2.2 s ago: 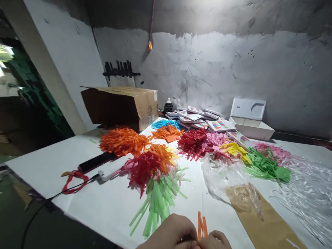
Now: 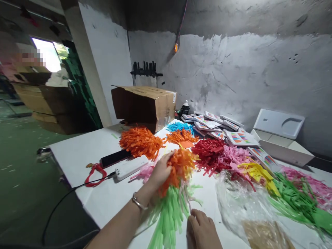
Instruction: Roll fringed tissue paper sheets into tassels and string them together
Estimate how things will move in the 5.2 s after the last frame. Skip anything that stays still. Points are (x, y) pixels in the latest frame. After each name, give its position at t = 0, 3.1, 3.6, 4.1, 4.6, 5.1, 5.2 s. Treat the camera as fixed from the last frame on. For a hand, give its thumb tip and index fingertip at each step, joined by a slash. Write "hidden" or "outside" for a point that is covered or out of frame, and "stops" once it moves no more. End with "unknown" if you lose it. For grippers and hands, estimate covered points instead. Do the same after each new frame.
orange tissue tassel: (177, 168) hidden (163, 157) stops
stack of blue fringed tissue sheets: (180, 128) (179, 128) (180, 118) (239, 205) outside outside outside
left hand: (167, 168)/(176, 152) (188, 135)/(187, 132) (185, 105)/(183, 104) (238, 174)/(226, 174) outside/(229, 232) outside/(217, 233) outside/(217, 237)

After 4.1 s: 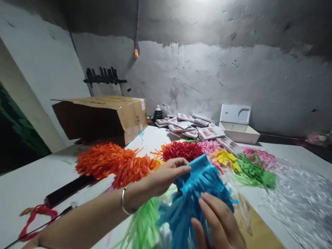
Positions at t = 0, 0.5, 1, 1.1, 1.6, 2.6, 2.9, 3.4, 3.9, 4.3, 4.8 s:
stack of blue fringed tissue sheets: (200, 194) outside outside outside outside outside outside outside outside outside outside
left hand: (194, 167)/(188, 171) (203, 243)/(202, 221) (195, 241)/(192, 227) (197, 245)/(192, 230) outside/(192, 235) (190, 239)/(190, 229) (191, 240)/(191, 230) (191, 244)/(193, 233) (191, 242)/(193, 232) stops
right hand: (195, 222)/(197, 202) (205, 242)/(199, 241) (239, 239)/(238, 227) outside/(219, 241) outside (207, 240)/(204, 241) outside/(196, 234) outside/(197, 237) outside/(199, 236) outside/(200, 237) (208, 247)/(208, 232)

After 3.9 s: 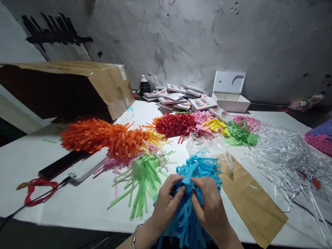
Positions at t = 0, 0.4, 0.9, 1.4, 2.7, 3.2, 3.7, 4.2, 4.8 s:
left hand: (184, 186)/(185, 180) (184, 186)/(186, 180) (185, 185)/(187, 180) (186, 185)/(188, 180) (179, 188)/(184, 185) (185, 189)/(187, 191) (183, 186)/(188, 191) (185, 187)/(189, 192) (188, 191)/(191, 197)
right hand: (196, 191)/(190, 181) (196, 190)/(190, 181) (198, 187)/(197, 178) (203, 189)/(198, 188) (196, 192)/(195, 197) (196, 193)/(193, 197) (195, 193)/(192, 197) (195, 192)/(195, 187) (198, 189)/(194, 190)

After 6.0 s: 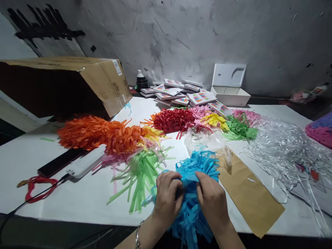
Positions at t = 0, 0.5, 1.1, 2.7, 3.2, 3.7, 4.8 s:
stack of blue fringed tissue sheets: (191, 194) (190, 194) (190, 192) (144, 101) (138, 114) stops
single blue fringed tissue sheet: hidden hidden hidden hidden hidden (210, 174) (209, 207)
left hand: (180, 185)/(182, 189) (181, 202)/(189, 201) (183, 193)/(192, 190) (119, 75)/(118, 75) (140, 110)/(138, 108) (202, 172)/(204, 147) unknown
right hand: (202, 180)/(195, 173) (206, 194)/(200, 181) (206, 181)/(199, 168) unknown

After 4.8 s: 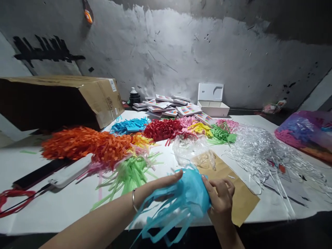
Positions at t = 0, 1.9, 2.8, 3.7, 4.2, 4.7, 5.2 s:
single blue fringed tissue sheet: (188, 195) (183, 193) (180, 196) (179, 195) (176, 197) (175, 201) (173, 201)
right hand: (211, 188)/(203, 175) (196, 210)/(194, 201) (189, 199)/(185, 205) (189, 187)/(185, 183) (183, 198)/(177, 196) (183, 195)/(181, 203) (179, 196)/(175, 200)

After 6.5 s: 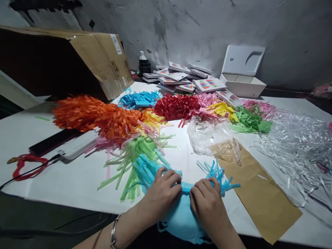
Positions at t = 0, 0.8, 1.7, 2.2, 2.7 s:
single blue fringed tissue sheet: (186, 194) (189, 196) (189, 197) (216, 176) (199, 183)
left hand: (182, 188)/(181, 192) (182, 192)/(181, 196) (186, 191)/(186, 196) (181, 189)/(187, 179) (227, 210)/(238, 211)
right hand: (190, 190)/(190, 198) (202, 199)/(194, 200) (197, 190)/(192, 198) (285, 183)/(273, 179) (260, 236)/(235, 211)

